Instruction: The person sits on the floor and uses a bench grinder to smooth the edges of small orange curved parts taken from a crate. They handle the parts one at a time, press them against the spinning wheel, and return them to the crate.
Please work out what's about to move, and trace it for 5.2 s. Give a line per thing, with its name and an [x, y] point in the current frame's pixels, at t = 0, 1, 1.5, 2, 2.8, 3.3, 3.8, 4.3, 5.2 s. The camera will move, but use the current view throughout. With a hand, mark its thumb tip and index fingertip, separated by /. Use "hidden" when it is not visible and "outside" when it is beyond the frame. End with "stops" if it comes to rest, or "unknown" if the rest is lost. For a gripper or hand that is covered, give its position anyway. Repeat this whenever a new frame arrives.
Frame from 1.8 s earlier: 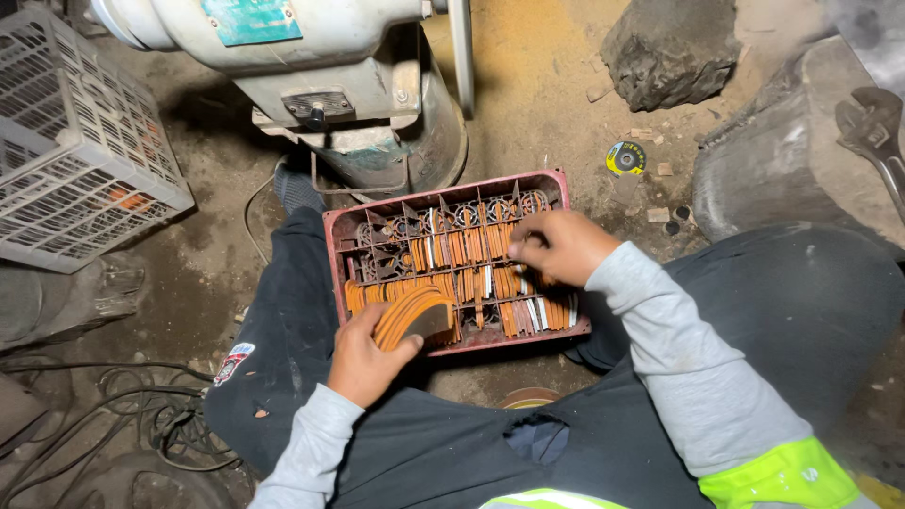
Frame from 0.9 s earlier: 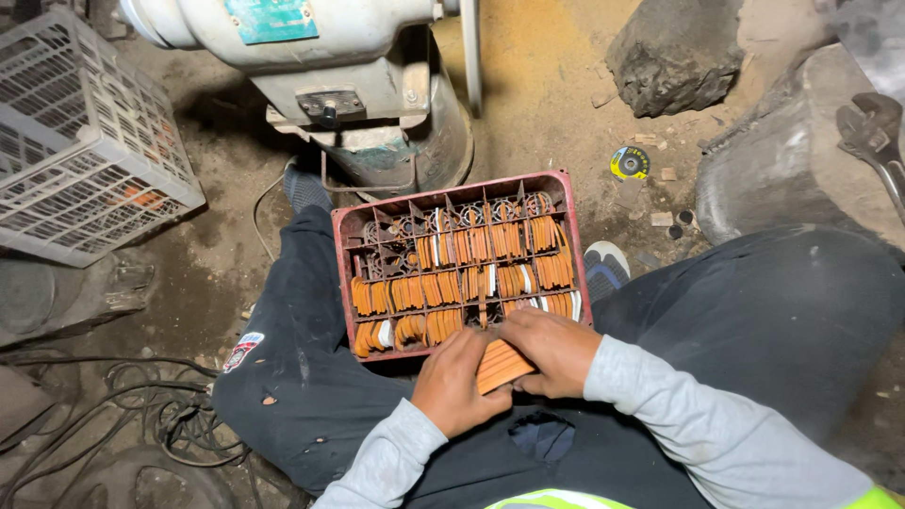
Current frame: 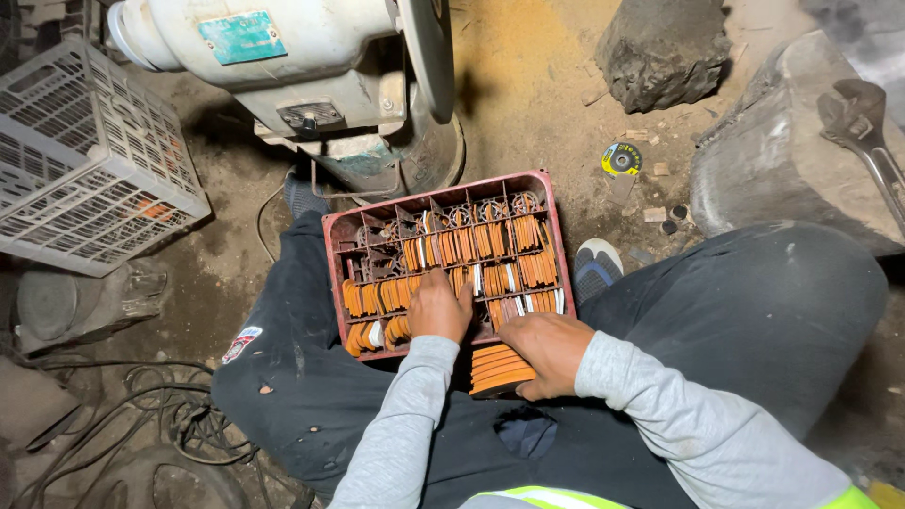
thick stack of orange curved parts: [502, 369] [504, 374] [508, 376] [508, 380] [509, 378] [507, 377] [508, 363] [504, 348] [507, 355]
left hand: [466, 286]/[442, 285] [466, 285]/[449, 285] [465, 288]/[452, 289] [465, 295]/[445, 300] [451, 294]/[448, 298] [448, 283]/[445, 282] [449, 280]/[451, 277] [448, 280]/[451, 279] [443, 262]/[441, 295]

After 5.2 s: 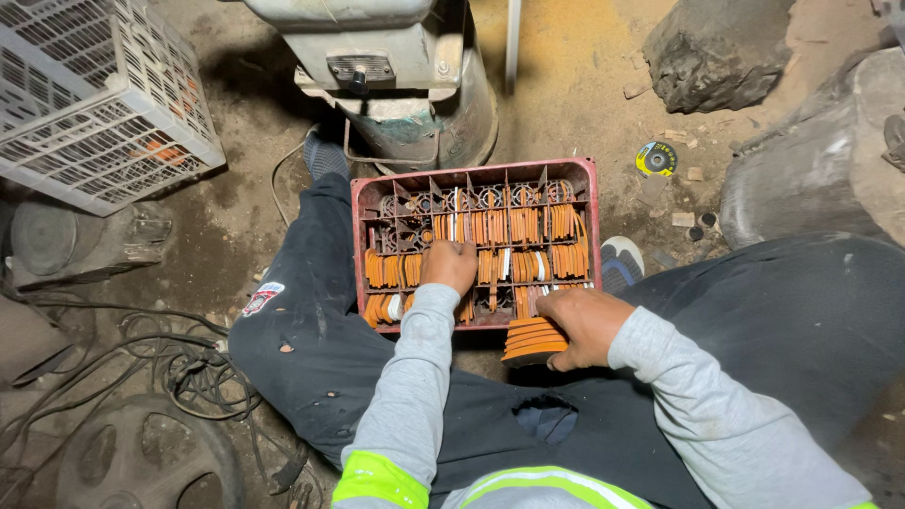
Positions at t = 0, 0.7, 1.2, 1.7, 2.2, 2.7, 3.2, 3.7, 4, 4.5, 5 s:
thin bunch of orange curved parts: hidden hidden hidden hidden hidden hidden hidden hidden [484, 256] [456, 201] [435, 216]
left hand: [470, 241]/[464, 274] [485, 261]/[471, 267] [488, 262]/[474, 263] [478, 268]/[464, 270] [494, 271]/[485, 252] [501, 270]/[489, 253] [476, 267]/[471, 263] [490, 258]/[486, 250] [476, 259]/[467, 246] [430, 211]/[426, 202] [413, 230]/[406, 226]
right hand: [557, 364]/[543, 314] [562, 364]/[551, 317] [564, 368]/[551, 319] [564, 371]/[551, 324] [566, 371]/[555, 327] [565, 371]/[552, 320] [565, 373]/[551, 320] [565, 371]/[554, 322] [566, 373]/[559, 327] [564, 374]/[556, 326] [564, 373]/[555, 321]

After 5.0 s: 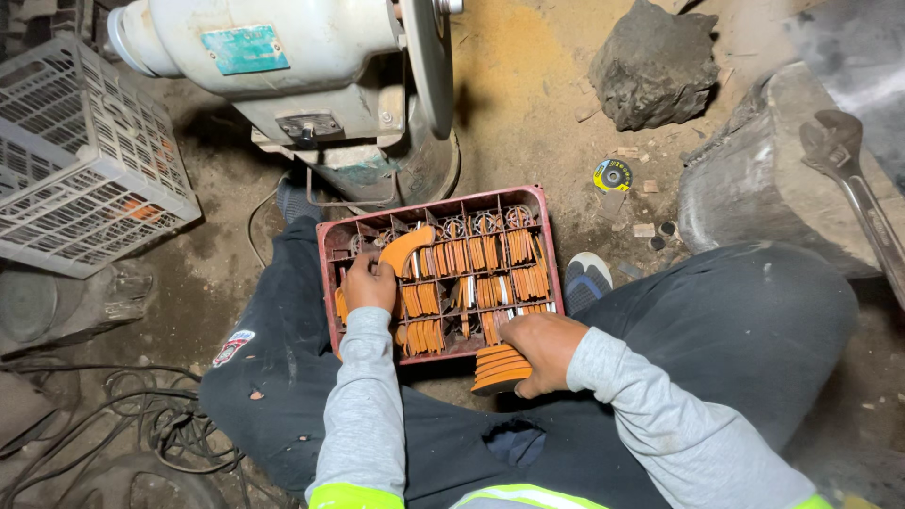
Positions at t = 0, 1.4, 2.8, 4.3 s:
left hand: [383, 263]/[377, 259] [456, 300]/[456, 285] [468, 291]/[452, 299] [477, 297]/[459, 299]

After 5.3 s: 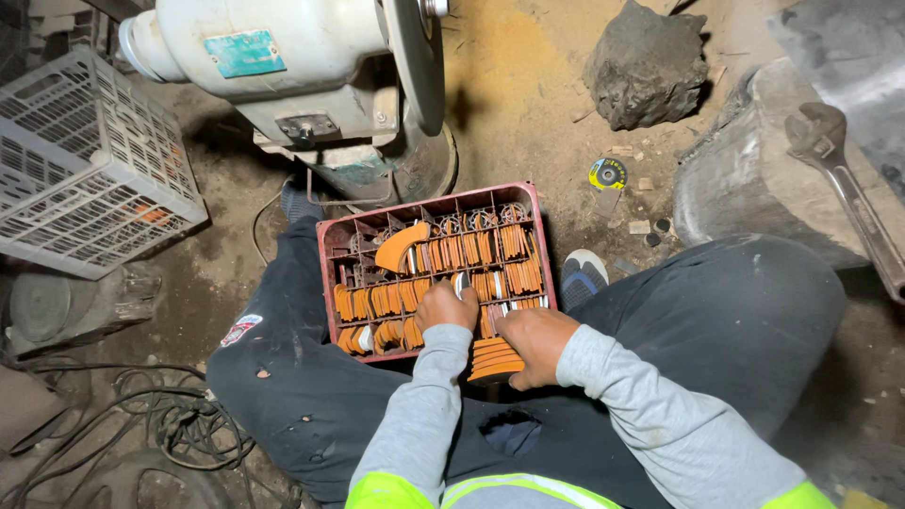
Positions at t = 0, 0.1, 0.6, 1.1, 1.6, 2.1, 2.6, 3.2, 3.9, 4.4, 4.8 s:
orange and white curved parts: [460, 284] [461, 285] [450, 260] [484, 233] [497, 237] stops
left hand: [465, 290]/[452, 299] [464, 291]/[451, 298] [441, 279]/[432, 262] [482, 265]/[474, 241] [490, 276]/[497, 252] [456, 293]/[446, 293] [455, 279]/[455, 283] [460, 293]/[446, 298] [458, 294]/[440, 292] [455, 288]/[449, 295] [461, 288]/[451, 297]

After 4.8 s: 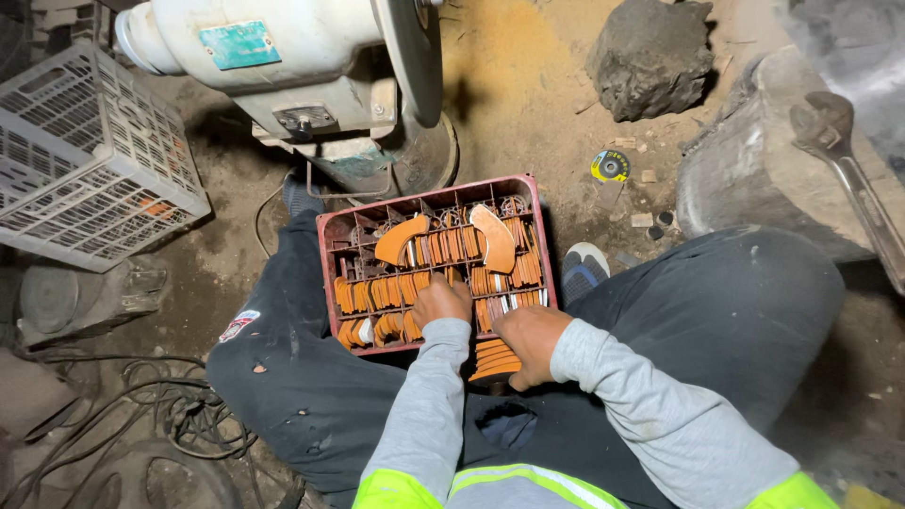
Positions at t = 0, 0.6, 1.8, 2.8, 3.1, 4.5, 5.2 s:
thick stack of orange curved parts: [495, 359] [496, 357] [435, 356] [453, 326] hidden hidden [444, 322]
small stack of orange curved parts: hidden hidden [360, 268] [379, 279] [380, 280] [442, 285] [493, 238]
left hand: [456, 284]/[447, 292] [463, 280]/[450, 289] [349, 296]/[360, 301] [369, 299]/[381, 307] [370, 299]/[381, 308] [439, 310]/[424, 285] [410, 249]/[397, 213]
right hand: [520, 382]/[512, 340] [519, 380]/[513, 340] [460, 357]/[430, 329] [457, 348]/[476, 316] [440, 330]/[456, 288] [446, 280]/[426, 285] [491, 253]/[486, 244]

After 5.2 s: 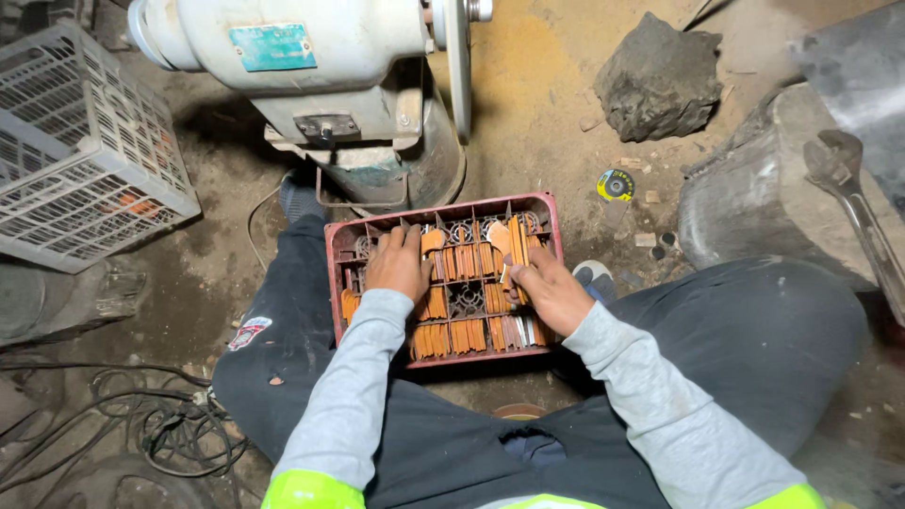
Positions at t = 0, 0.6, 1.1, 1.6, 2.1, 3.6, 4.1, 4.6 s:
thin bunch of orange curved parts: [426, 242] [416, 253] [463, 290] [463, 292] [470, 291] [461, 290] [466, 293] [468, 297]
small stack of orange curved parts: [518, 254] [511, 266] [513, 270] [502, 282] [490, 291] [486, 291] [485, 294] [489, 300]
left hand: [426, 261]/[414, 224] [426, 258]/[415, 242] [466, 287]/[474, 270] [464, 286]/[474, 278] [460, 273]/[486, 261] [484, 287]/[483, 269] [494, 300]/[487, 276] [501, 307]/[487, 282]
right hand: [517, 270]/[508, 260] [513, 278]/[491, 279] [521, 271]/[494, 275] [509, 286]/[484, 284] [494, 294]/[488, 262] [501, 283]/[496, 272] [500, 288]/[495, 294] [495, 292]/[496, 303]

